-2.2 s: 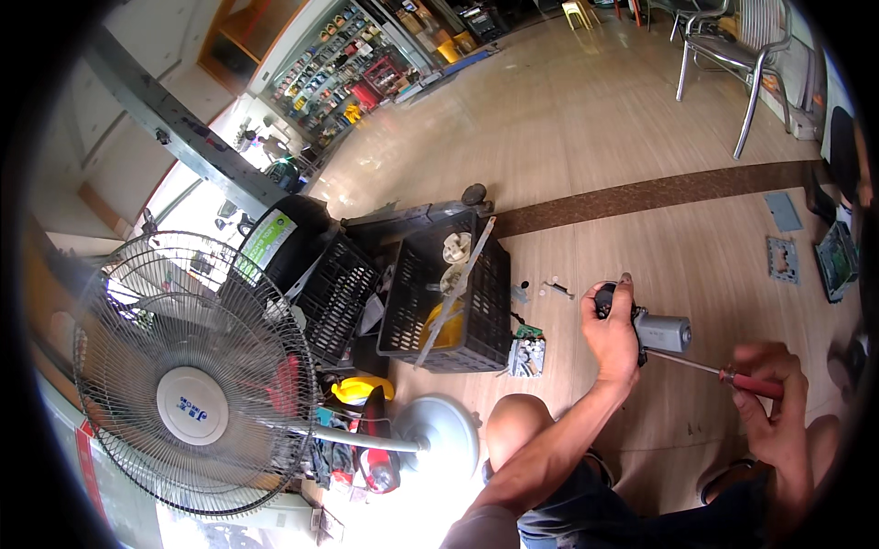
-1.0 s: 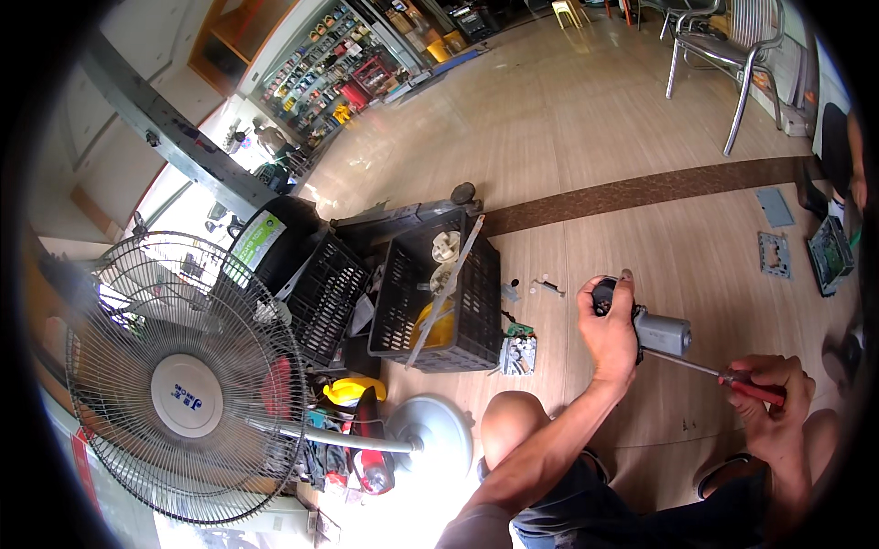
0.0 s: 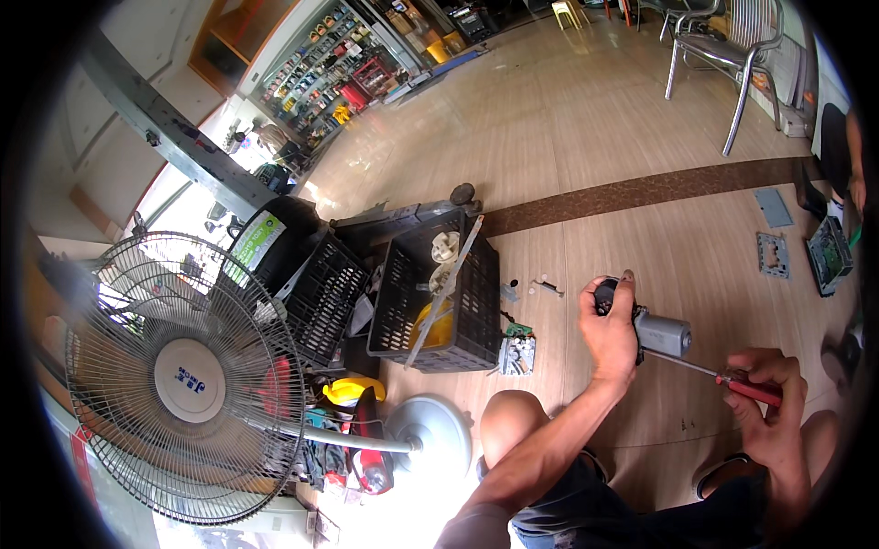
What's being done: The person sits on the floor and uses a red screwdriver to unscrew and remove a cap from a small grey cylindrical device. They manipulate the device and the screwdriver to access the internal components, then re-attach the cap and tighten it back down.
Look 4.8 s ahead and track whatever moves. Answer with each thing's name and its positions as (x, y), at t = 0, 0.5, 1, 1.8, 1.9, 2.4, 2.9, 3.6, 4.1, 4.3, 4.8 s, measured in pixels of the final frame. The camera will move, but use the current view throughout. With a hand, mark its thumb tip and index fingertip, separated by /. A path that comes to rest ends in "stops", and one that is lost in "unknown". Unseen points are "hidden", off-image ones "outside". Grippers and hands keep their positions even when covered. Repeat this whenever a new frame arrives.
grey cylindrical motor with black gear housing: (648, 329) (654, 328) (656, 326) (648, 333) (649, 334) (649, 336) (654, 340) (651, 335) (669, 336) (664, 331) (645, 331)
red-handled screwdriver: (720, 376) (724, 377) (726, 382) (750, 368) (748, 368) (742, 369) (752, 366) (740, 355) (754, 350) (746, 345) (716, 367)
left hand: (626, 272)/(615, 278) (633, 271)/(619, 278) (635, 268)/(626, 273) (635, 276)/(628, 273) (635, 275)/(630, 272) (634, 274)/(628, 274) (639, 278)/(633, 274) (643, 278)/(629, 274) (665, 286)/(636, 274) (661, 281)/(630, 266) (645, 289)/(611, 259)
right hand: (729, 392)/(755, 374) (729, 396)/(758, 383) (741, 392)/(759, 386) (756, 395)/(792, 377) (754, 396)/(790, 379) (748, 401)/(784, 382) (763, 390)/(796, 364) (766, 386)/(788, 362) (777, 365)/(793, 352) (777, 354)/(787, 349) (725, 398)/(740, 362)

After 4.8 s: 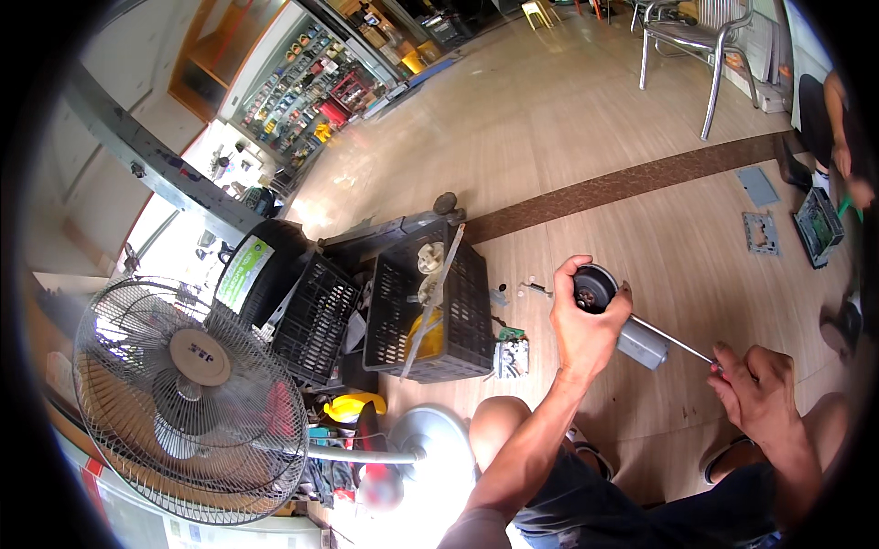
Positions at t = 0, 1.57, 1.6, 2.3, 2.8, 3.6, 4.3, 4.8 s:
grey cylindrical motor with black gear housing: (625, 328) (631, 340) (632, 339) (631, 337) (634, 340) (582, 307) (588, 315) (596, 316)
red-handled screwdriver: (700, 355) (696, 374) (698, 372) (687, 362) (692, 374) (684, 369) stops
left hand: (622, 287)/(585, 262) (629, 298)/(603, 266) (629, 298)/(603, 266) (629, 297)/(603, 268) (631, 299)/(604, 266) (585, 269)/(585, 271) (581, 269)/(578, 266) (591, 269)/(585, 263)
right hand: (713, 384)/(723, 349) (713, 389)/(705, 386) (712, 390)/(706, 381) (703, 388)/(700, 361) (705, 379)/(692, 375) (702, 395)/(700, 369) stops

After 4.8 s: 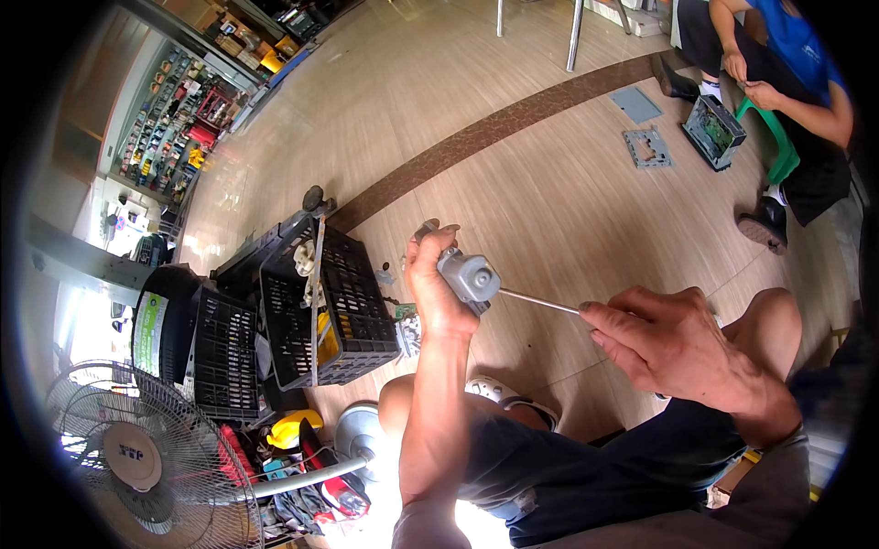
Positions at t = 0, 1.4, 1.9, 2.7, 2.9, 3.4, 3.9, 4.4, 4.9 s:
grey cylindrical motor with black gear housing: (464, 274) (501, 266) (513, 266) (514, 266) (512, 265) (499, 273) (499, 276) (505, 273) (504, 271)
red-handled screwdriver: (578, 313) (603, 269) (612, 268) (612, 268) (607, 271) (591, 274) (591, 273) (593, 274) (593, 265)
left hand: (443, 227)/(438, 221) (479, 230)/(462, 230) (493, 226)/(476, 226) (493, 228)/(476, 227) (492, 228)/(475, 226) (476, 234)/(459, 235) (476, 238)/(457, 237) (479, 235)/(460, 233) (481, 231)/(461, 231)
right hand: (612, 336)/(598, 311) (643, 271)/(644, 245) (650, 266)/(656, 233) (646, 269)/(655, 239) (650, 273)/(659, 243) (632, 280)/(637, 256) (633, 266)/(639, 246) (626, 270)/(638, 244) (624, 263)/(632, 238)

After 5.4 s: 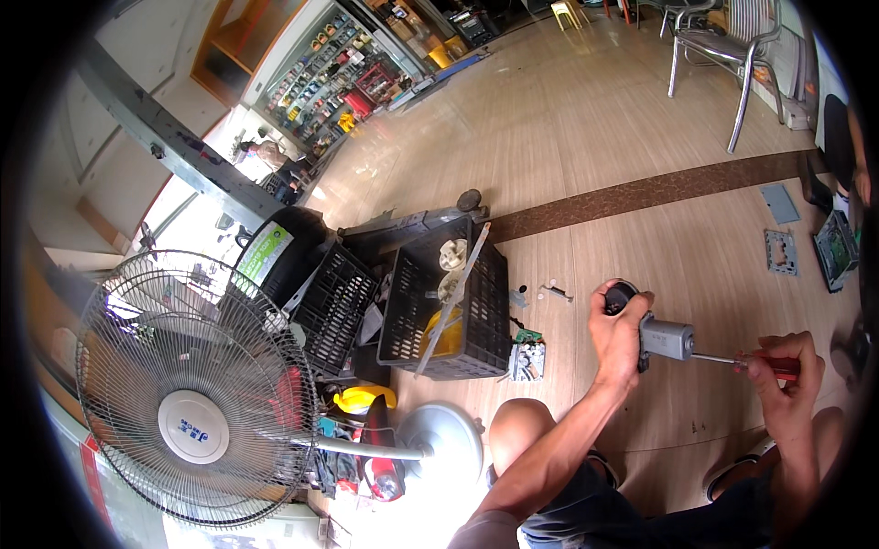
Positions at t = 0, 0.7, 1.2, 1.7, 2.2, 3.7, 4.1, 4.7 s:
grey cylindrical motor with black gear housing: (652, 334) (639, 331) (643, 322) (642, 327) (647, 325) (638, 323) stops
left hand: (649, 290)/(625, 280) (628, 289)/(601, 277) (615, 285)/(586, 274) (628, 286)/(601, 273) (632, 285)/(607, 271) (628, 282)/(603, 269) (624, 284)/(599, 268) (632, 288)/(606, 268)
right hand: (754, 362)/(772, 353) (749, 363)/(768, 347) (753, 353)/(765, 332) (756, 358)/(773, 340) (764, 344)/(776, 335) (779, 332)/(773, 338) (769, 352)/(768, 350) (746, 368)/(741, 368)

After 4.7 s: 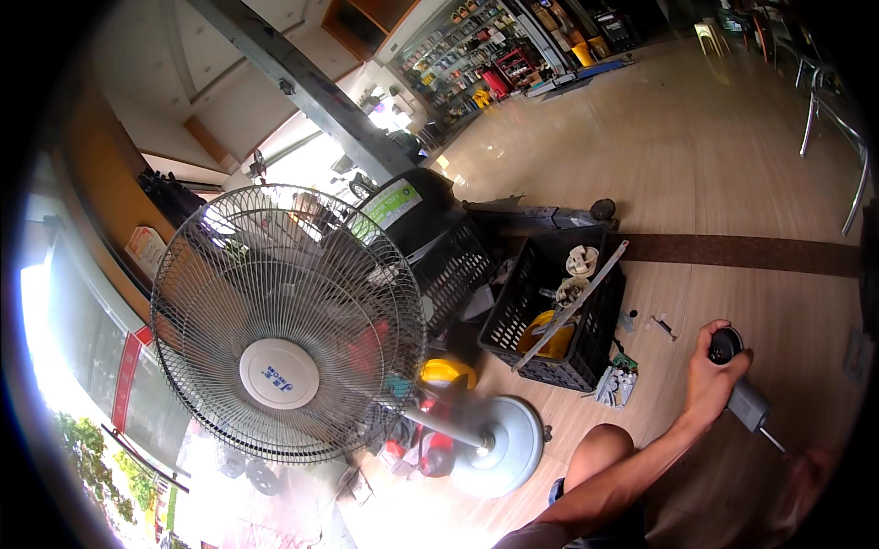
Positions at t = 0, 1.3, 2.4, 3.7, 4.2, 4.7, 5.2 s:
grey cylindrical motor with black gear housing: (738, 390) (751, 417) (749, 414) (745, 395) (752, 404) stops
red-handled screwdriver: (780, 449) (777, 471) (768, 472) (789, 452) (794, 461) stops
left hand: (744, 351)/(728, 324) (764, 379)/(756, 336) (758, 376)/(748, 342) (751, 355)/(738, 340) (761, 362)/(744, 339) (763, 362)/(749, 342) (763, 363)/(749, 345)
right hand: (798, 461)/(794, 460) (781, 490)/(787, 482) (770, 497)/(779, 478) unknown

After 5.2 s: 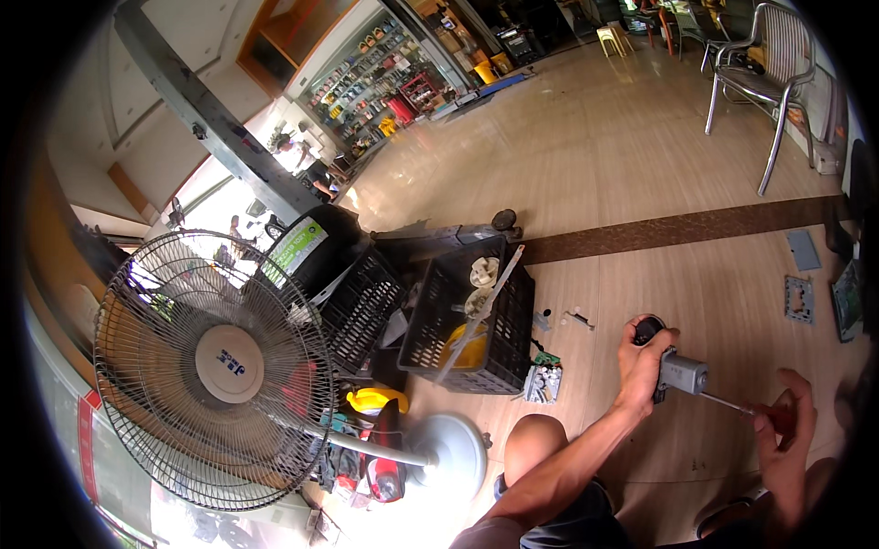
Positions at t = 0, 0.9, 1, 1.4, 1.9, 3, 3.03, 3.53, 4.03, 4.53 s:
grey cylindrical motor with black gear housing: (670, 368) (649, 365) (659, 362) (657, 365) (667, 373) stops
red-handled screwdriver: (742, 409) (722, 405) (734, 406) (735, 407) (738, 410) (744, 409) stops
left hand: (673, 328)/(656, 316) (654, 328)/(639, 318) (662, 326)/(648, 315) (658, 326)/(659, 329) (672, 331)/(666, 334) (678, 329)/(666, 331) (678, 328)/(666, 331) (674, 329)/(667, 331) (668, 326)/(663, 339) (668, 327)/(663, 342)
right hand: (769, 408)/(785, 376) (751, 413)/(771, 379) (753, 422)/(773, 387) (753, 425)/(771, 394) (752, 423)/(773, 386) (765, 417)/(783, 388) stops

